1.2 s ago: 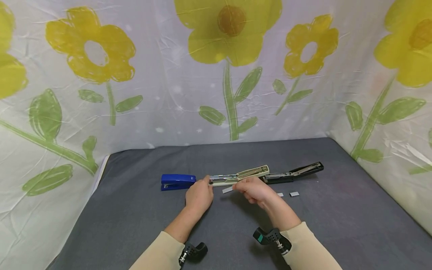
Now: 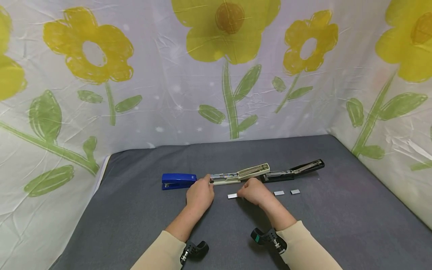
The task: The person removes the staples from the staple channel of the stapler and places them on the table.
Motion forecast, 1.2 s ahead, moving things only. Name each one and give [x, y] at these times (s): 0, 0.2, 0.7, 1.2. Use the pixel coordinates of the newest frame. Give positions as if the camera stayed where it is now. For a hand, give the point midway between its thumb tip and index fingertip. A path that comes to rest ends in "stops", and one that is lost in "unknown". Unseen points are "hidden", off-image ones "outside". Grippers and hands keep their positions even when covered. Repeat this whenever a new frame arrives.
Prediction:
right hand: [238, 196] [239, 195] [245, 185] [243, 173]

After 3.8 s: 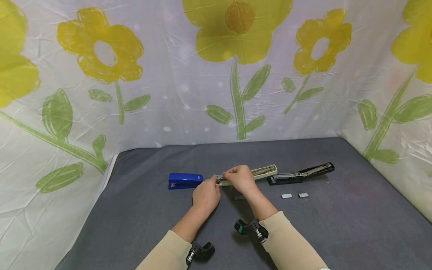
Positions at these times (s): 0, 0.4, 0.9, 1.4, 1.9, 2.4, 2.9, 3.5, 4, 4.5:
silver staple strip: [221, 176] [224, 174] [231, 170] [229, 179] [226, 187] [224, 194] [221, 197] stops
right hand: [220, 175] [225, 171] [231, 170] [230, 181] [232, 188] [229, 193] [223, 196] [223, 197] [227, 200] [228, 194]

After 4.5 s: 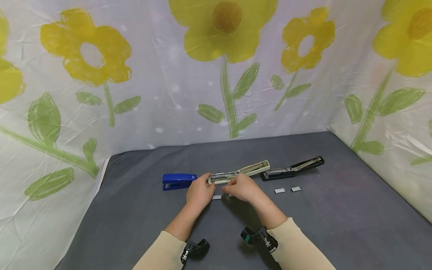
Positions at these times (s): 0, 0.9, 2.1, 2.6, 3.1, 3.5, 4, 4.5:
blue stapler: [180, 181] [184, 181] [167, 183] [167, 182] [167, 182] [169, 178] [175, 181] [184, 183]
left hand: [210, 179] [178, 173] [161, 190] [160, 191] [160, 190] [162, 189] stops
right hand: [222, 192] [208, 175] [168, 181] [166, 182] [166, 179] [166, 175] [170, 168] [184, 167]

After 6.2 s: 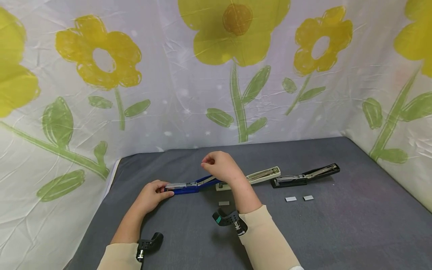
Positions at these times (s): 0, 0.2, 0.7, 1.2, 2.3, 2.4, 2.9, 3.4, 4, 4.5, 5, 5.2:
silver staple strip: [181, 185] [181, 185] [181, 185] [181, 185] [180, 184] [180, 184] [182, 183] [187, 180] [185, 189] [185, 200] [185, 203] [185, 204]
right hand: [198, 165] [192, 167] [183, 179] [183, 188] [178, 184] [178, 184] [182, 181] [190, 182] [187, 190] [186, 201] [185, 204] [188, 205]

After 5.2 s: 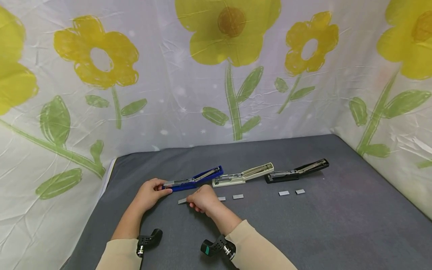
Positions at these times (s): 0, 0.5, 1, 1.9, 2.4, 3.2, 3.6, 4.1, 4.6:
right hand: [185, 201] [188, 201] [186, 191] [176, 179] [171, 185] [168, 181] [167, 181] [168, 182] [174, 178]

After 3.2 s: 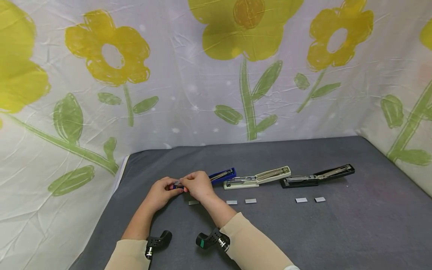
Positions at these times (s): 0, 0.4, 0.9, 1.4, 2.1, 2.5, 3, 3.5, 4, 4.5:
silver staple strip: [178, 183] [178, 183] [178, 183] [182, 177] [177, 180] [175, 186] [172, 198] [172, 202] stops
right hand: [178, 181] [177, 181] [177, 182] [184, 178] [178, 181] [176, 185] [173, 197] [171, 202] [174, 205] [177, 205]

